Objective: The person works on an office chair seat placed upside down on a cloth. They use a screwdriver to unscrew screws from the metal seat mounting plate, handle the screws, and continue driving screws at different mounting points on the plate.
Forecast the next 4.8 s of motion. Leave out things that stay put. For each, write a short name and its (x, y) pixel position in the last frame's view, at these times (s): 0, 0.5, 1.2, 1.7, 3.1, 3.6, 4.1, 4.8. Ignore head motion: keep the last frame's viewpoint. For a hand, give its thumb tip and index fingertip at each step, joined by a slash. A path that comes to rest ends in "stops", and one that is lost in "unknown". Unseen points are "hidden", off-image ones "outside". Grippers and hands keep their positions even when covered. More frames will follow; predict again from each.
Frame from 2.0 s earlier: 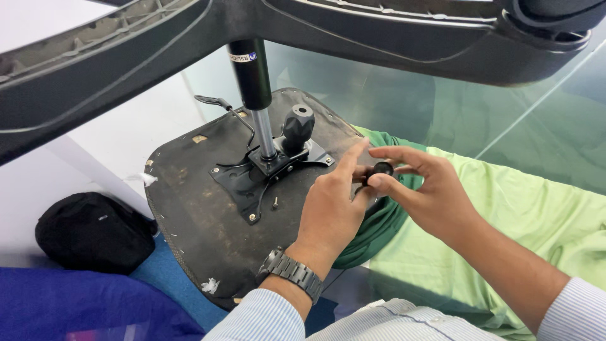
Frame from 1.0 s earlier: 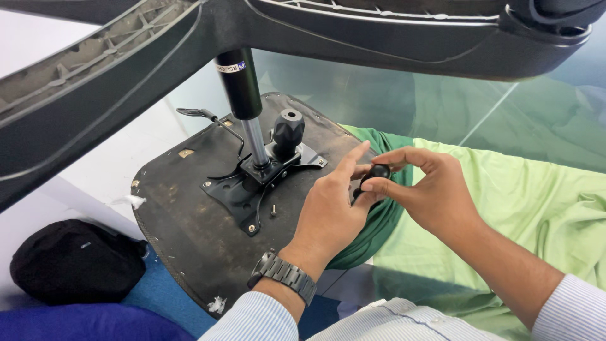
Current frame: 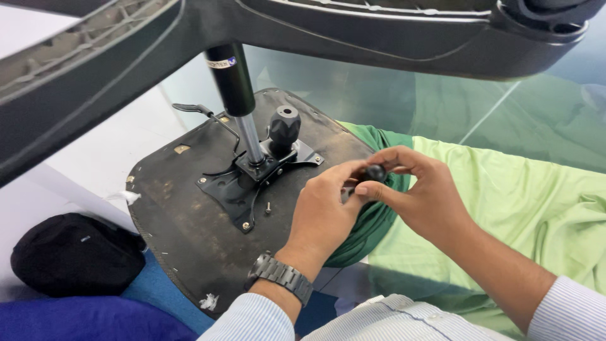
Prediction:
black-handled screwdriver: (369, 176) (367, 176) (369, 174) (370, 173) (364, 178) (366, 171) (335, 175) (300, 222)
left hand: (367, 190)/(368, 157) (373, 191)/(365, 149) (374, 182)/(362, 143) (370, 185)/(358, 134) (374, 188)/(363, 172) (362, 185)/(367, 165) (336, 182)/(334, 169) (289, 230)/(280, 230)
right hand: (361, 188)/(370, 164) (363, 190)/(383, 167) (367, 185)/(374, 162) (370, 184)/(370, 161) (366, 184)/(358, 154) (360, 181)/(364, 157) (350, 205)/(370, 148) (347, 209)/(344, 202)

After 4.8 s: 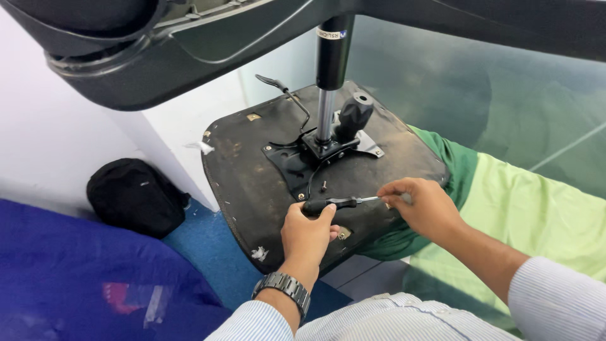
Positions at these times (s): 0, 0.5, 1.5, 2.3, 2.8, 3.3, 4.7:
black-handled screwdriver: (341, 203) (339, 199) (343, 198) (343, 198) (337, 198) (322, 193) (328, 169)
left hand: (331, 206)/(319, 206) (322, 212)/(276, 210) (323, 197)/(327, 237) (325, 242)/(292, 213) (317, 215)/(305, 197) (333, 196)/(318, 183) (320, 219)/(296, 185)
right hand: (387, 201)/(385, 195) (382, 195)/(373, 178) (386, 169)/(409, 200) (370, 232)/(364, 186) (367, 252)/(355, 211) (342, 211)/(321, 172) (329, 181)/(324, 167)

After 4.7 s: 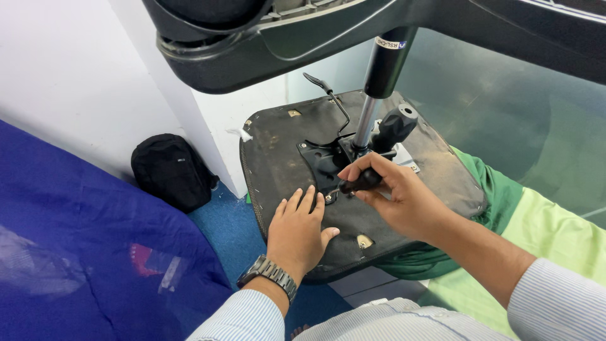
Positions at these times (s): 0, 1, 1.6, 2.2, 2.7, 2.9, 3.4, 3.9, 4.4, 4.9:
black-handled screwdriver: (358, 183) (356, 185) (356, 176) (353, 171) (351, 170) (350, 169) (345, 180) (353, 184) (355, 186) (360, 175)
left hand: (338, 231)/(321, 192) (343, 237)/(319, 194) (343, 236)/(319, 196) (365, 190)/(346, 160) (363, 187)/(357, 153) (359, 186)/(354, 162) (347, 191)/(348, 157) (359, 193)/(353, 170) (360, 198)/(355, 171) (349, 188)/(353, 154)
right hand: (357, 195)/(354, 181) (359, 196)/(350, 181) (351, 189)/(337, 158) (343, 180)/(341, 148) (357, 178)/(350, 151) (348, 181)/(353, 154) (348, 192)/(346, 160) (346, 198)/(356, 163) (351, 196)/(368, 176) (361, 185)/(358, 157)

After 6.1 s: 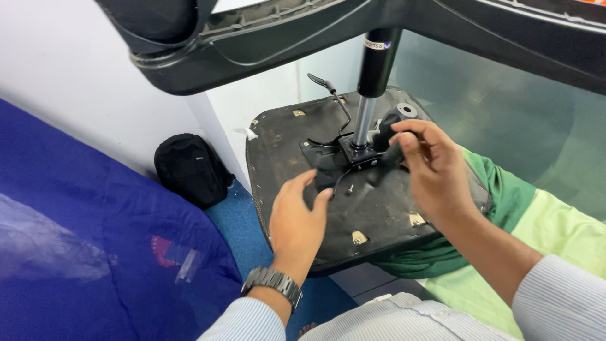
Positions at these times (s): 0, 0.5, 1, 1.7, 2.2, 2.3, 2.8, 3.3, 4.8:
black-handled screwdriver: (386, 163) (448, 270) (460, 274) (488, 265) (487, 251) (478, 239) (452, 162) (434, 160) (420, 157)
black office chair: (358, 170) (358, 170) (356, 176) (347, 176) (346, 169) (342, 170) (334, 172) stops
left hand: (329, 191)/(311, 172) (298, 232)/(255, 246) (304, 230)/(293, 234) (295, 233)/(257, 227) (292, 217)/(236, 228) (302, 218)/(239, 232) (391, 219)/(361, 180) (400, 228)/(373, 178) (423, 165)/(417, 145)
right hand: (402, 136)/(395, 129) (451, 206)/(455, 214) (467, 213)/(462, 224) (452, 211)/(456, 214) (457, 208)/(468, 199) (460, 190)/(458, 178) (449, 153)/(459, 135) (433, 159)/(441, 140) (428, 159)/(415, 134)

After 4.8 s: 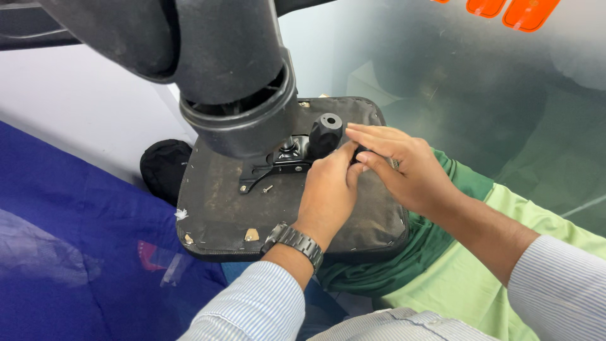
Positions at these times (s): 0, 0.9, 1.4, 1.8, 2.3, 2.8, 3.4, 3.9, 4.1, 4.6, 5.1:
black-handled screwdriver: (358, 154) (358, 148) (358, 143) (359, 142) (364, 141) (370, 143) (373, 138) (390, 185) (366, 197) (351, 202) (342, 200)
left hand: (363, 163)/(359, 143) (376, 160)/(363, 133) (365, 158)/(357, 126) (366, 152)/(356, 128) (365, 155)/(357, 120) (369, 155)/(365, 128) (375, 151)/(363, 109) (321, 224)/(321, 213) (325, 236)/(324, 226) (325, 243)/(325, 228) (337, 237)/(323, 201)
right hand: (361, 156)/(348, 131) (357, 160)/(358, 138) (365, 151)/(362, 127) (367, 151)/(357, 124) (365, 157)/(364, 122) (364, 157)/(368, 127) (367, 151)/(373, 128) (400, 172)/(401, 160) (375, 188)/(376, 173) (351, 195)/(354, 176) (347, 192)/(341, 163)

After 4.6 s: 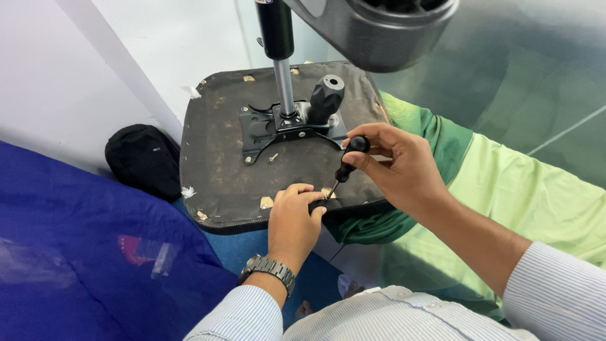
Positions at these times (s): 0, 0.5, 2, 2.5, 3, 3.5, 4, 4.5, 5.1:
black-handled screwdriver: (347, 165) (339, 164) (331, 153) (328, 153) (331, 152) (333, 152) (333, 152) (336, 154) (323, 158)
left hand: (323, 210)/(322, 196) (335, 202)/(318, 169) (335, 168)/(331, 148) (339, 169)/(332, 157) (341, 170)/(335, 154) (346, 169)/(336, 153) (346, 169)/(332, 160) (342, 169)/(338, 157) (323, 172)/(325, 146)
right hand: (347, 158)/(349, 139) (343, 156)/(336, 127) (332, 152)/(325, 130) (330, 149)/(314, 133) (335, 150)/(320, 133) (336, 150)/(320, 133) (339, 150)/(319, 132) (336, 155)/(329, 133) (325, 160)/(320, 133)

